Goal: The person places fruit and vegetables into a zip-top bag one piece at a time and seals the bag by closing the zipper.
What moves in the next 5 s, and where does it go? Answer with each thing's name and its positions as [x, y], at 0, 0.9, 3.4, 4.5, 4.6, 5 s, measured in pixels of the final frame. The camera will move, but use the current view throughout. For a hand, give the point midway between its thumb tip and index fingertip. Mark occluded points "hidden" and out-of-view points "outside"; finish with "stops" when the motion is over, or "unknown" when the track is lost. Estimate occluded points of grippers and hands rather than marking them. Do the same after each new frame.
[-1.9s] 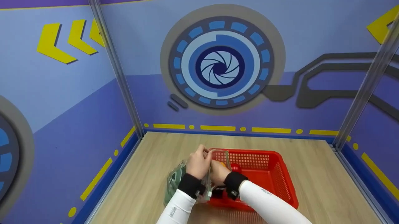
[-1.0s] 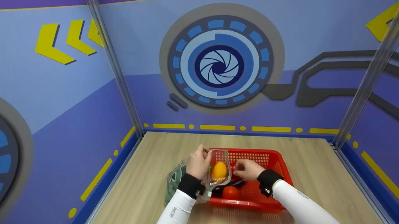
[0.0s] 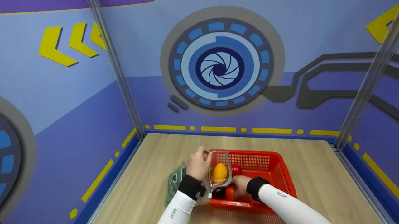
orange-red tomato: [231, 192] [247, 173] hidden hidden hidden hidden
right hand: [233, 196] [248, 175] unknown

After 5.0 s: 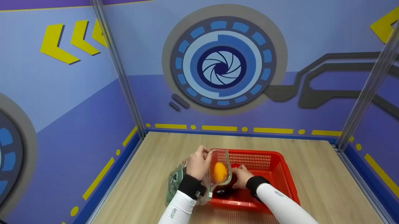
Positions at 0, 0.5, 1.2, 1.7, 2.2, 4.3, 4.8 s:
dark purple eggplant: [225, 190] [225, 188] [235, 181] [244, 158] [222, 170] hidden hidden
right hand: [233, 183] [235, 192] [243, 185] [249, 169] [229, 178] unknown

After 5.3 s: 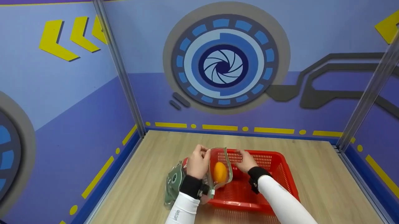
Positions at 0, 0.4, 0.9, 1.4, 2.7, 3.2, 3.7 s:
right hand: [237, 160] [232, 173] [237, 178] [241, 172] unknown

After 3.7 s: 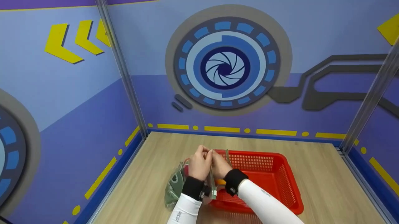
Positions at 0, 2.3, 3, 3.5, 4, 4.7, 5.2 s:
yellow mango: [221, 181] [236, 153] [214, 161] [214, 175] [215, 176] [187, 168] [187, 165]
left hand: [213, 153] [212, 153] [213, 153] [212, 153] [208, 151] [178, 140] [182, 168]

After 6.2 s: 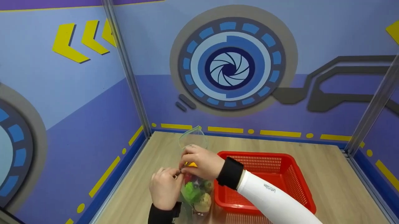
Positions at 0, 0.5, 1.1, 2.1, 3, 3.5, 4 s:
clear zip-top bag with green print: [197, 179] [198, 178] [198, 180] [199, 179] [188, 183] [195, 175] [194, 178]
red apple: [188, 177] hidden hidden hidden hidden [192, 175] [195, 166]
left hand: [185, 174] [189, 176] [191, 180] [194, 179] [203, 162] [198, 174] [200, 171]
right hand: [184, 171] [190, 161] [198, 145] [208, 136] [203, 173] [209, 163] [210, 161]

